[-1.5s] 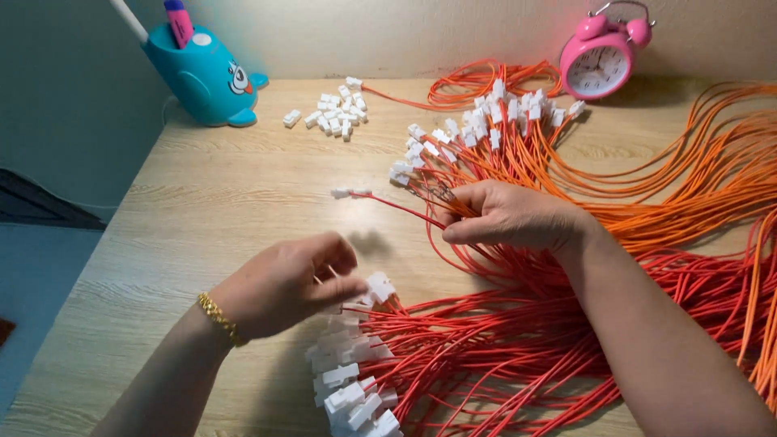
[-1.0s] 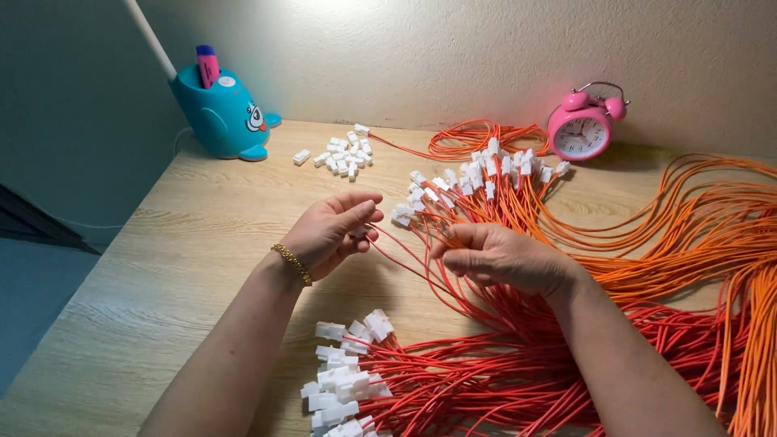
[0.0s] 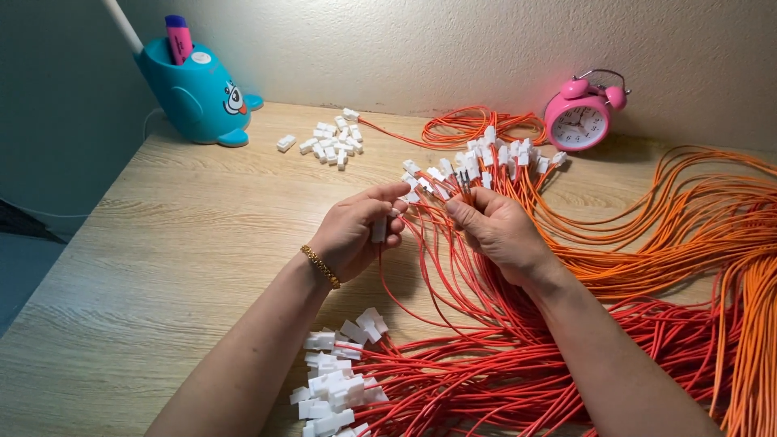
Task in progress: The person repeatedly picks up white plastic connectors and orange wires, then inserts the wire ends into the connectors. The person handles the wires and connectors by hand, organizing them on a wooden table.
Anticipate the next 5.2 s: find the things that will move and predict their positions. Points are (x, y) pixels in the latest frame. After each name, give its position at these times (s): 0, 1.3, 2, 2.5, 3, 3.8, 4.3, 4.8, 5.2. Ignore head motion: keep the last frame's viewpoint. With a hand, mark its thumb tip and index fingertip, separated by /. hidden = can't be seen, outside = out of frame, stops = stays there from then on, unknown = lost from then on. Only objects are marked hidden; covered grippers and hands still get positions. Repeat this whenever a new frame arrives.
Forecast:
bunch of orange wires with metal terminals: (466, 194) (475, 204) (475, 207) (465, 208) (467, 202) (452, 210) (440, 231) (431, 262) (434, 248)
white connector on red wire: (396, 211) (406, 204) (407, 203) (414, 212) (419, 196) (421, 188) hidden hidden hidden
white connector on red wire: (379, 228) hidden hidden hidden hidden hidden (376, 223) (409, 235) (410, 238)
left hand: (393, 207)/(408, 188) (400, 191)/(409, 196) (401, 190)/(408, 196) (411, 197)/(415, 203) (410, 193)/(410, 191) (411, 197)/(409, 196) (382, 184)/(388, 174) (421, 197)/(425, 171) (410, 181)/(429, 171)
right hand: (448, 202)/(448, 210) (447, 222)/(451, 221) (450, 224)/(452, 224) (443, 226)/(443, 224) (445, 207)/(442, 205) (436, 214)/(430, 213) (419, 238)/(422, 250) (402, 284)/(403, 282) (406, 263)/(406, 262)

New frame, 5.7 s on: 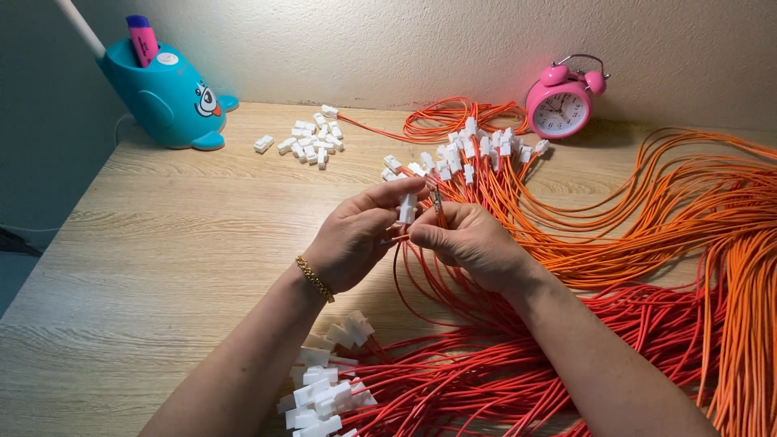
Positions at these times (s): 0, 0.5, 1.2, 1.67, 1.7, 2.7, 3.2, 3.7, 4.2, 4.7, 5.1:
bunch of orange wires with metal terminals: (439, 212) (445, 208) (471, 193) (465, 200) (465, 200) (456, 209) (455, 209) (457, 207) (454, 206) (454, 206) (446, 187)
white connector on red wire: (408, 209) (406, 214) (386, 191) (390, 198) (390, 198) (395, 207) (399, 205) (402, 207) (400, 205) (408, 213) (384, 201)
left hand: (397, 223)/(422, 176) (397, 227)/(423, 192) (377, 190)/(377, 180) (381, 187)/(386, 193) (381, 187)/(386, 193) (390, 188)/(394, 200) (389, 195)/(396, 193) (392, 198)/(396, 195) (390, 196)/(394, 194) (399, 204)/(402, 204) (377, 193)/(371, 188)
right hand: (411, 233)/(414, 234) (407, 219)/(412, 222) (429, 196)/(439, 201) (424, 204)/(431, 201) (424, 204)/(431, 202) (421, 205)/(424, 202) (425, 205)/(431, 205) (426, 206)/(429, 210) (424, 209)/(423, 210) (422, 211)/(423, 214) (434, 193)/(426, 204)

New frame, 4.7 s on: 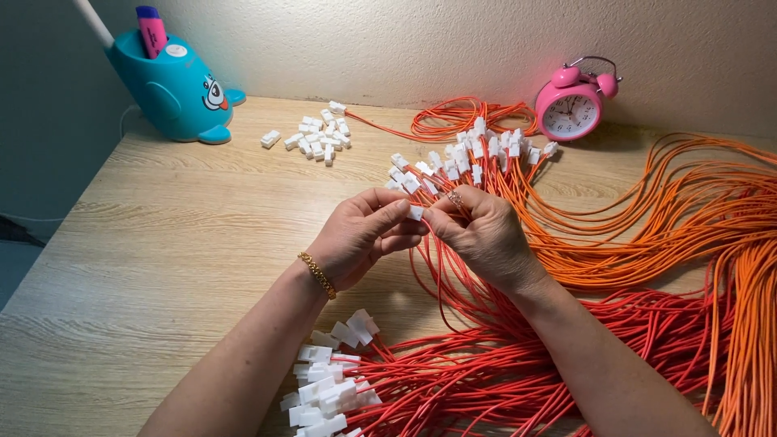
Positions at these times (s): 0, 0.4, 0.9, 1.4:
bunch of orange wires with metal terminals: (461, 206) (454, 186) (426, 205) (456, 189)
white connector on red wire: (415, 212) (390, 200) (386, 210) (381, 220)
left hand: (406, 203)/(409, 202) (384, 191)/(378, 186) (412, 200)/(413, 193) (390, 270)/(396, 222)
right hand: (429, 210)/(430, 214) (442, 193)/(433, 204) (423, 208)/(419, 219) (437, 198)/(437, 202)

